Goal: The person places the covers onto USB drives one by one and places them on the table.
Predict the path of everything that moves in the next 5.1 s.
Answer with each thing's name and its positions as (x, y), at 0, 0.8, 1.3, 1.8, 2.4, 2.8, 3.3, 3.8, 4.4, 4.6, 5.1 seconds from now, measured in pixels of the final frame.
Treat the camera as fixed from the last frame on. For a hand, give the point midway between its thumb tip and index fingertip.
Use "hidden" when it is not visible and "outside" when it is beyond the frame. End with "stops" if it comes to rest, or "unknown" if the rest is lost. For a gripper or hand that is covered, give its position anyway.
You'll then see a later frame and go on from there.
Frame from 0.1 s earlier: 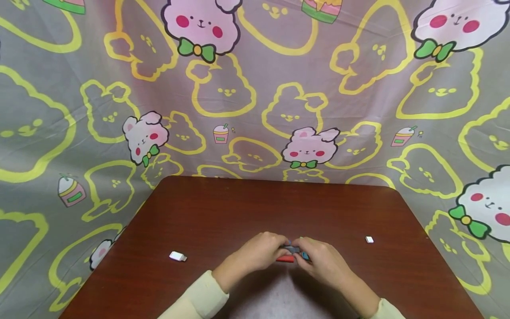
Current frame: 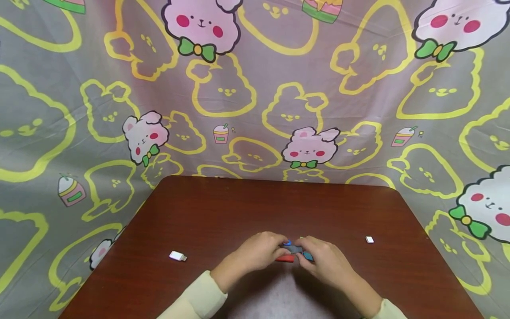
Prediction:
gray USB drive: (296, 249) (324, 246) (330, 247) (334, 247) stops
left hand: (289, 249) (254, 252) (243, 252) (226, 252) (204, 261) (193, 264) (185, 264) (178, 260) stops
right hand: (297, 251) (331, 250) (336, 249) (340, 250) (343, 250) (345, 250) (353, 243) (363, 244) stops

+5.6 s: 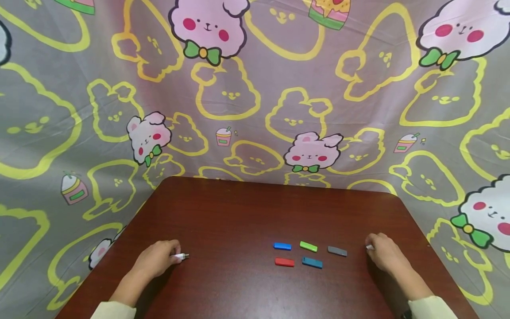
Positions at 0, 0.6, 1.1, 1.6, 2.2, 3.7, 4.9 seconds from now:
white USB drive: (180, 257) (210, 253) (226, 250) (248, 252) (260, 253) (280, 259) (289, 258)
white USB cap: (370, 247) (352, 244) (341, 248) (321, 253) (314, 255) (295, 259) (297, 258)
left hand: (179, 260) (211, 256) (226, 252) (248, 254) (262, 255) (282, 262) (289, 260)
right hand: (368, 249) (350, 248) (339, 252) (319, 257) (312, 258) (292, 264) (294, 263)

